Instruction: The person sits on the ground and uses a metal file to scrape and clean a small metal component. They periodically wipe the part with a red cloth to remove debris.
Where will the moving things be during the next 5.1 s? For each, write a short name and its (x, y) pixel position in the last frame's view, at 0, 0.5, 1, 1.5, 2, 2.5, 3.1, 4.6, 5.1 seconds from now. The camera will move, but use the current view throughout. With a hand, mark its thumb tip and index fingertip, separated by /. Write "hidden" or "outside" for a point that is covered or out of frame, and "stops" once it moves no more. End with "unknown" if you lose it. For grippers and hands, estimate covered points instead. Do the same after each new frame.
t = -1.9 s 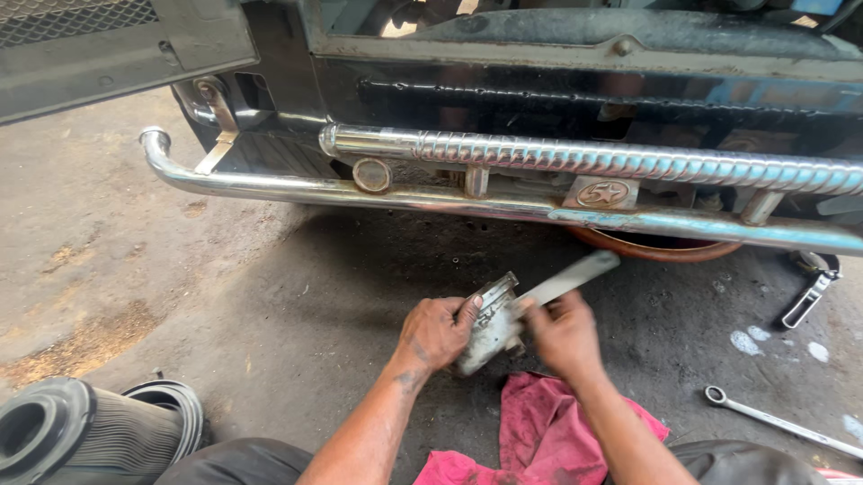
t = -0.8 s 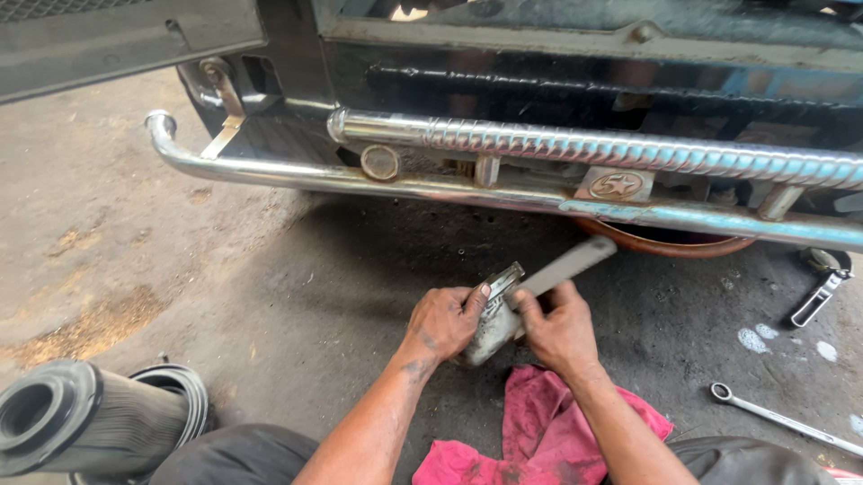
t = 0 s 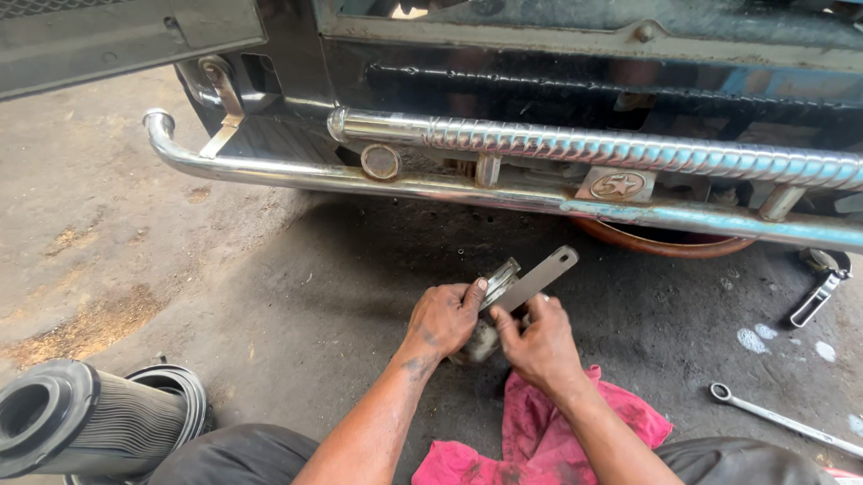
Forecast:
flat metal saw blade (file): (534, 279) (562, 266) (564, 270) (566, 264) (541, 268) (549, 265) (544, 267) (520, 273) (514, 279)
right hand: (495, 311)/(510, 302) (514, 288)/(528, 284) (518, 293)/(531, 284) (522, 287)/(533, 283) (502, 306)/(513, 289) (507, 297)/(513, 288) (499, 294)/(509, 284) (494, 309)/(494, 296) (488, 315)/(490, 302)

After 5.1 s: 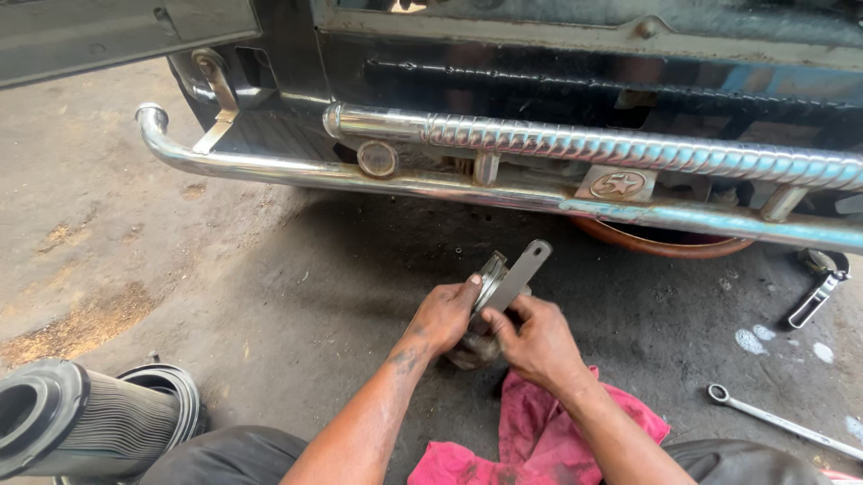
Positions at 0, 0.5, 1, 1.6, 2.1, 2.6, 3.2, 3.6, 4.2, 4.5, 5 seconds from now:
silver metal filter housing: (480, 315) (479, 315) (481, 313) (477, 314) (478, 312) (479, 311) (486, 316) (484, 318) (476, 314) (493, 329) (506, 308)
flat metal saw blade (file): (515, 279) (514, 276) (528, 270) (510, 281) (501, 290) (509, 276) (544, 254) (535, 254) (529, 273) (550, 269) (577, 258)
left hand: (477, 275)/(486, 302) (477, 272)/(482, 302) (475, 271)/(486, 301) (474, 274)/(479, 299) (474, 275)/(485, 298) (471, 271)/(488, 295) (455, 263)/(484, 305) (456, 260)/(493, 302) (454, 260)/(489, 295) (474, 268)/(493, 315) (514, 330)/(511, 314)
right hand: (488, 315)/(490, 301) (486, 313)/(489, 301) (497, 302)/(499, 294) (483, 315)/(488, 303) (476, 326)/(486, 315) (481, 311)/(488, 299) (511, 275)/(511, 280) (500, 275)/(503, 277) (485, 297)/(492, 289) (512, 283)/(518, 279) (539, 272)/(539, 278)

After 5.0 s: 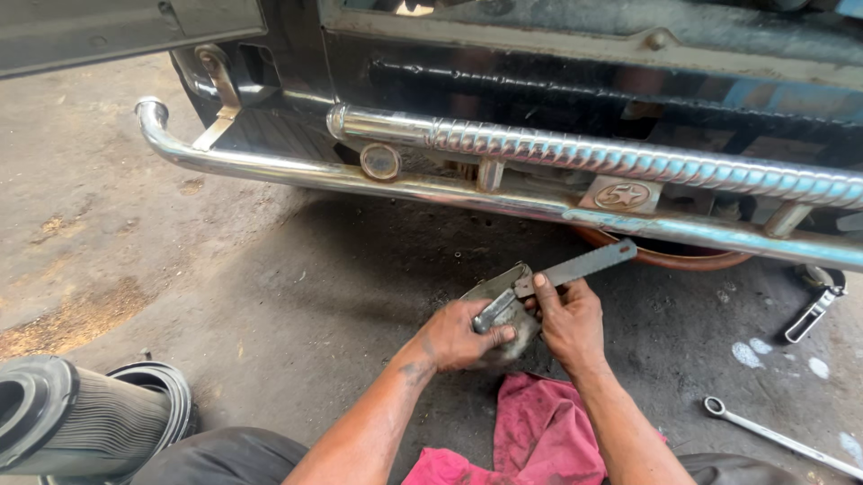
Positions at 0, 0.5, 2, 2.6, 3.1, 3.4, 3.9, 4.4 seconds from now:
silver metal filter housing: (504, 315) (498, 312) (501, 312) (494, 305) (504, 313) (501, 313) (503, 311) (467, 339)
flat metal saw blade (file): (576, 267) (567, 267) (576, 266) (537, 291) (570, 272) (567, 272) (571, 270) (574, 324)
red cloth: (538, 438) (538, 438) (538, 438) (538, 438) (538, 438) (538, 438) (538, 438) (554, 414)
left hand: (512, 338)/(509, 321) (515, 334)/(505, 324) (513, 334)/(504, 330) (508, 332)/(513, 314) (513, 335)/(507, 320) (512, 334)/(510, 323) (514, 339)/(513, 316) (451, 262)/(444, 309)
right hand: (538, 279)/(537, 285) (522, 278)/(526, 280) (529, 273)/(532, 278) (501, 310)/(507, 301) (526, 294)/(531, 291) (523, 291)/(526, 293) (531, 302)/(532, 297) (578, 351)/(579, 349)

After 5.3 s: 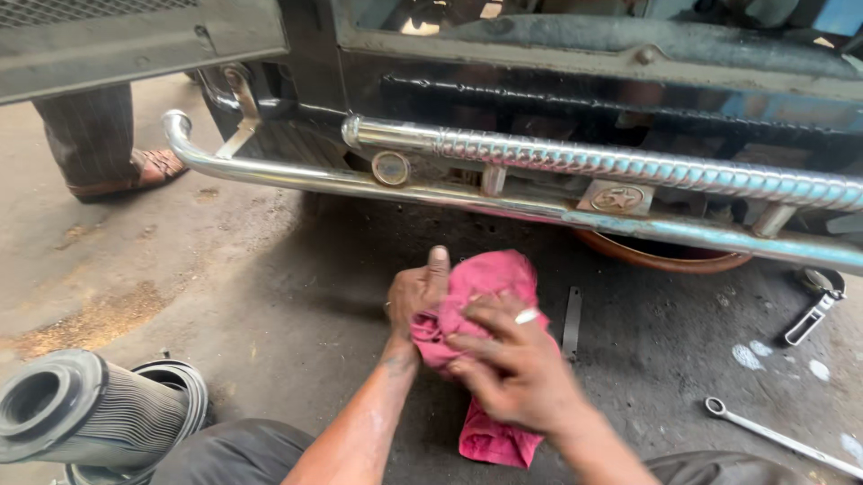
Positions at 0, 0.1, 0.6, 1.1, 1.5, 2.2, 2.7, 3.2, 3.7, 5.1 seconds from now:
silver metal filter housing: hidden hidden hidden (458, 341) (479, 313) hidden hidden (490, 316) (499, 356) (504, 340)
flat metal saw blade (file): (572, 322) (572, 322) (572, 322) (572, 322) (572, 322) (572, 322) (572, 322) (572, 322) (535, 286) (635, 329)
red cloth: (488, 330) (495, 334) (510, 336) (511, 335) (516, 378) (499, 347) (507, 350) (495, 454) stops
left hand: (440, 249)/(443, 295) (447, 251)/(446, 292) (446, 257)/(464, 287) (443, 260)/(461, 295) (429, 253)/(446, 292) (462, 260)/(459, 300) (468, 259)/(459, 300) (448, 251)/(453, 285) (523, 308)/(506, 307) (485, 264)/(475, 316)
right hand: (483, 347)/(487, 341) (474, 333)/(480, 319) (489, 325)/(491, 314) (478, 336)/(474, 320) (534, 302)/(534, 292) (498, 333)/(482, 327) (494, 334)/(489, 322) (568, 332)/(603, 332) (567, 308)/(565, 304) (572, 328)/(573, 323)

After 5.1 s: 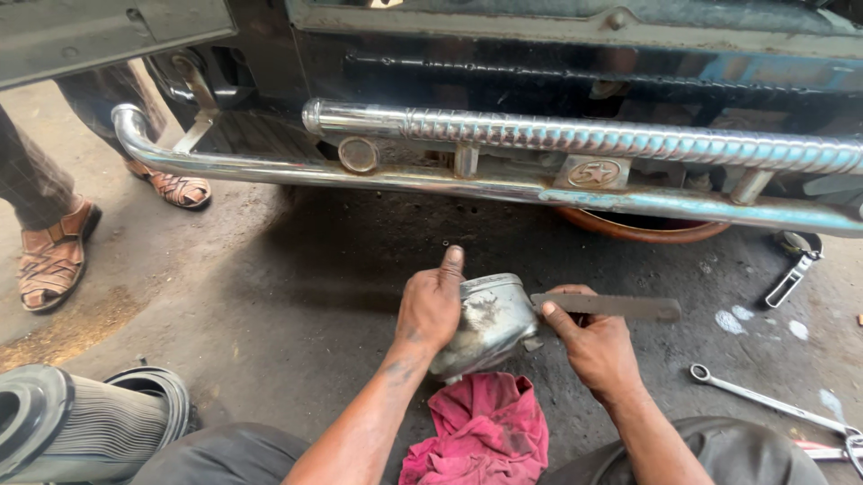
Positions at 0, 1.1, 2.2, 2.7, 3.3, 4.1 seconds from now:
flat metal saw blade (file): (604, 306) (547, 277) (535, 275) (542, 272) (527, 283) (548, 276)
left hand: (457, 248)/(452, 302) (468, 259)/(461, 302) (471, 261)/(459, 305) stops
right hand: (549, 307)/(551, 301) (516, 293)/(524, 290) (507, 293)/(518, 288) (506, 289)/(512, 285) (500, 303)/(506, 298) (502, 293)/(509, 292)

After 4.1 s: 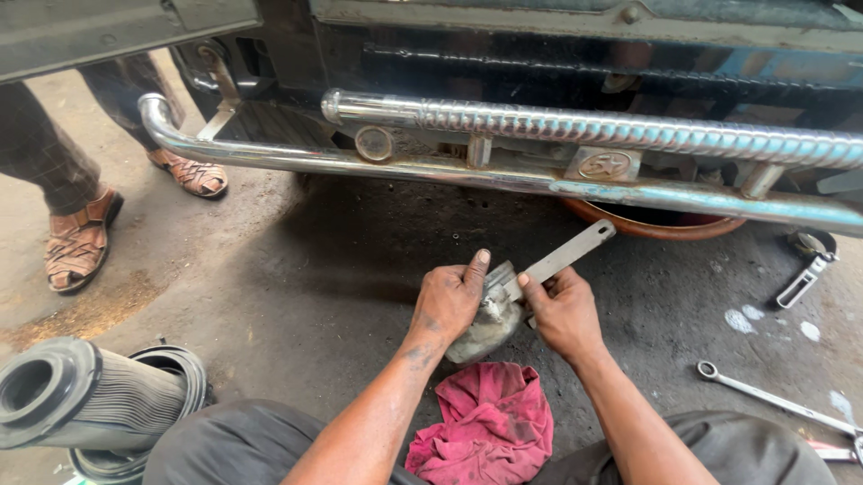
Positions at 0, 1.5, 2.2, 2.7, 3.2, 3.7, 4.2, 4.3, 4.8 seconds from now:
silver metal filter housing: (488, 318) (487, 314) (488, 319) (484, 311) (493, 299) (476, 305) (477, 314) stops
flat metal saw blade (file): (560, 259) (560, 259) (555, 263) (602, 265) (587, 279) (559, 265) (598, 236) (554, 258) (564, 252)
left hand: (486, 250)/(472, 293) (490, 250)/(474, 293) (496, 253)/(474, 294) (475, 253)/(463, 293) (470, 281)/(466, 288) (475, 255)/(465, 274) (491, 261)/(477, 279) (491, 260)/(479, 277) (496, 268)/(482, 285)
right hand: (513, 281)/(520, 281) (517, 285)/(519, 285) (510, 287)/(512, 288) (560, 263)/(559, 271) (559, 277)/(551, 278) (531, 267)/(526, 258) (558, 256)/(554, 256) (535, 272)/(533, 268) (538, 275)/(531, 270)

